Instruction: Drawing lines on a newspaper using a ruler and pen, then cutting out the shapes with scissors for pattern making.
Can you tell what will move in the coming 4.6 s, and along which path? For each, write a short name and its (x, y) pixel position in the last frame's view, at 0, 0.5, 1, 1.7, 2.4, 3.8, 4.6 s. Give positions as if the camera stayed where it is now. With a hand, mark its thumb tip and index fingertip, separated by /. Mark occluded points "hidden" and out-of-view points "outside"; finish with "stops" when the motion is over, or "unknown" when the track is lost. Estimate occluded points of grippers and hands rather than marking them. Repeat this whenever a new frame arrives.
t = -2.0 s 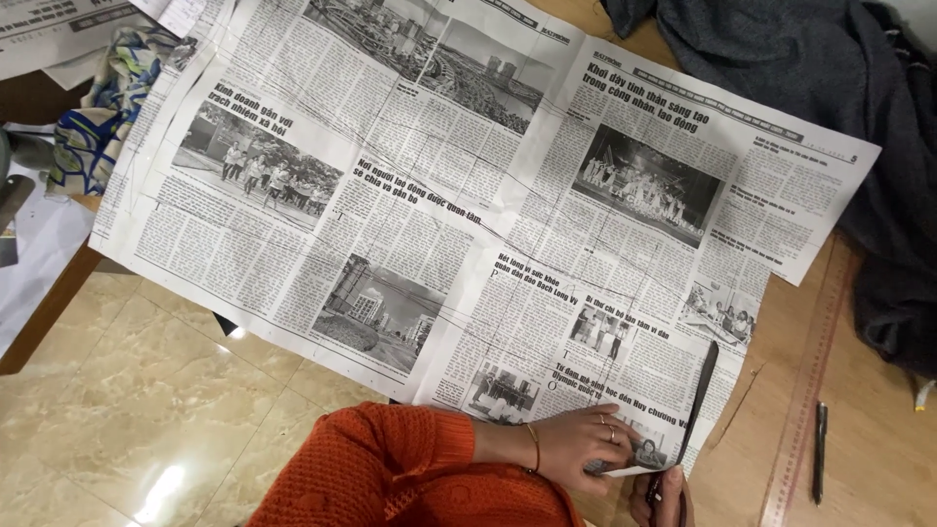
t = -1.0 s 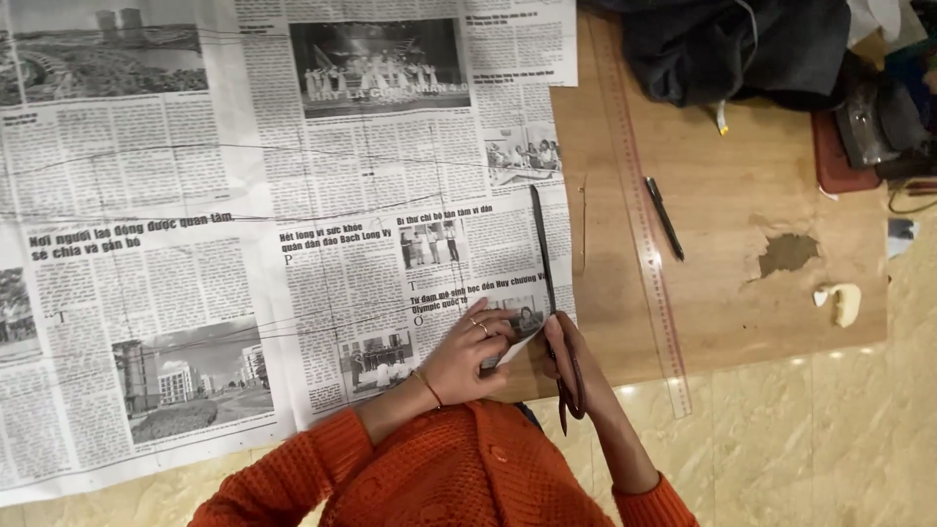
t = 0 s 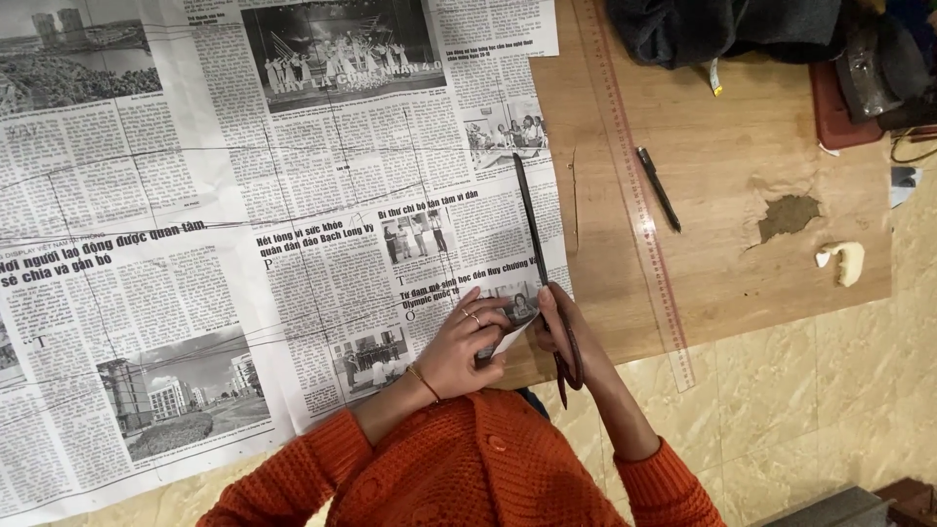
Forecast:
large newspaper sheet: (223, 179) (223, 179) (221, 180) (287, 215) (316, 224) (298, 266) (133, 295)
large tailor's scissors: (545, 284) (544, 280) (547, 284) (670, 250) (651, 156) (730, 166) hidden
narrow newspaper strip: hidden hidden hidden hidden hidden (575, 287) (350, 435)
left hand: (507, 354)/(491, 354) (507, 354)/(491, 354) (507, 356)/(491, 352) (565, 281)/(536, 254) (578, 248)/(536, 205) (570, 274)/(522, 247) (333, 425)/(308, 410)
right hand: (543, 285)/(539, 311) (541, 284)/(536, 307) (547, 289)/(539, 314) (703, 249)/(658, 265) (673, 162)/(635, 168) (725, 206)/(742, 180) (323, 78)/(311, 42)

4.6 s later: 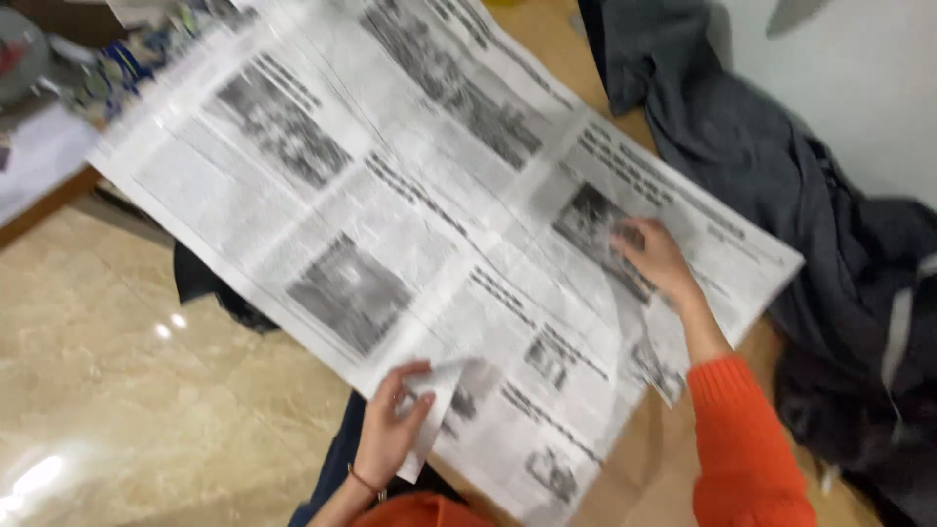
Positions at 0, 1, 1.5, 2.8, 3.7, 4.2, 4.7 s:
large newspaper sheet: (447, 227) (593, 185) (706, 283) (600, 247) (574, 281) stops
narrow newspaper strip: (430, 414) (345, 279) (393, 295) (403, 184) (390, 184) (371, 195) (367, 205)
left hand: (430, 396)/(428, 371) (328, 317)/(344, 301) (374, 321)/(385, 307) (397, 214)/(419, 185) (378, 220)/(405, 185) (358, 231)/(385, 196) (352, 250)/(383, 204)
right hand: (614, 240)/(620, 222) outside (736, 444)/(737, 424) (475, 327)/(508, 319) (482, 332)/(510, 321) (484, 324)/(512, 317) (485, 322)/(513, 316)

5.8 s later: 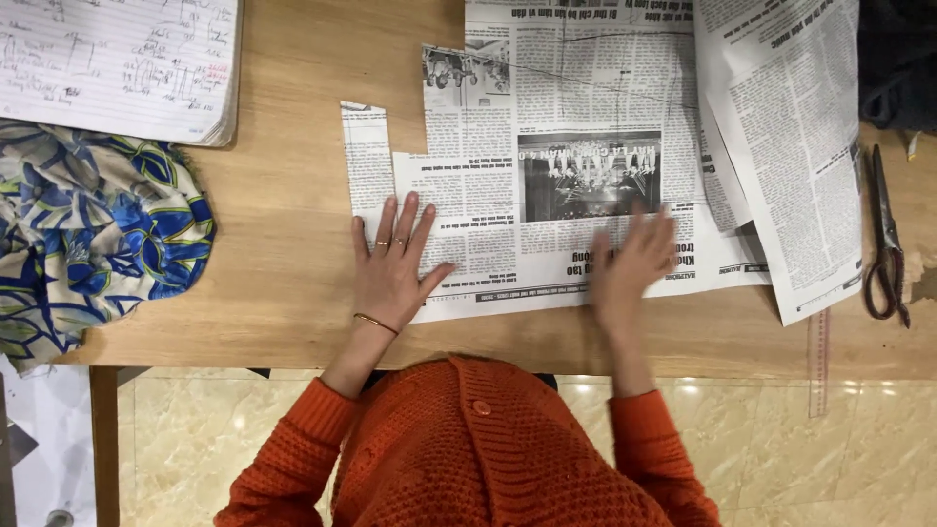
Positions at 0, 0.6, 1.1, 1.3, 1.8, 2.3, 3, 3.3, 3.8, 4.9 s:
large newspaper sheet: (637, 132) (644, 119) (670, 140) (659, 139) (674, 110) stops
left hand: (456, 266)/(433, 209) (455, 263)/(433, 204) (451, 265)/(434, 194) (451, 266)/(430, 195) (467, 262)/(449, 197) (625, 315)/(635, 262) (600, 303)/(609, 255) (493, 271)/(474, 232) (366, 296)/(354, 266) (362, 287)/(340, 248)
right hand: (601, 231)/(638, 201) (815, 184)/(827, 166) outside outside (875, 318)/(902, 314) (837, 354)/(850, 354) (820, 314)/(842, 315) (773, 293)/(803, 281) (587, 263)/(599, 241) (515, 252)/(522, 228)

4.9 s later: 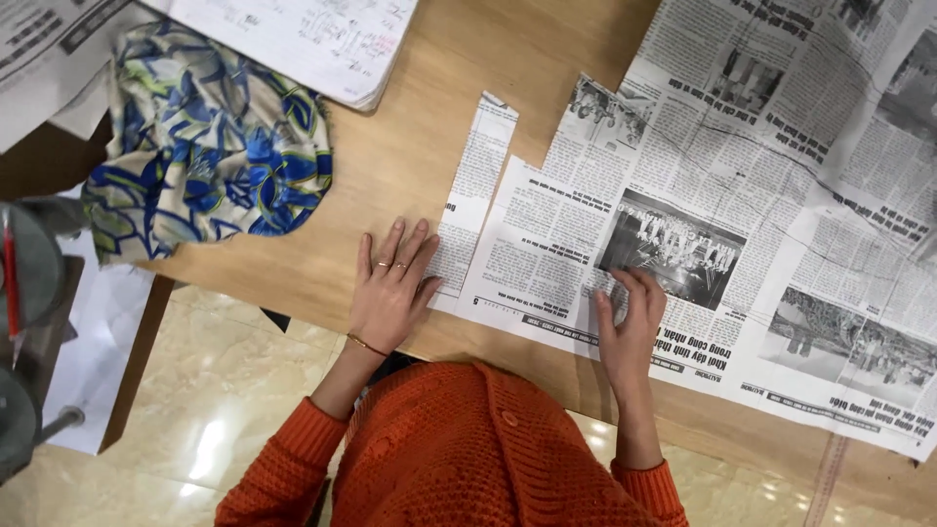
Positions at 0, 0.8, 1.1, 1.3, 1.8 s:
left hand: (444, 279)/(439, 237) (447, 274)/(444, 234) (449, 256)/(442, 209) (491, 73)/(497, 13) outside
right hand: (598, 291)/(613, 271) (603, 282)/(617, 263) (605, 282)/(620, 262) (609, 282)/(621, 261) (613, 309)/(629, 286)

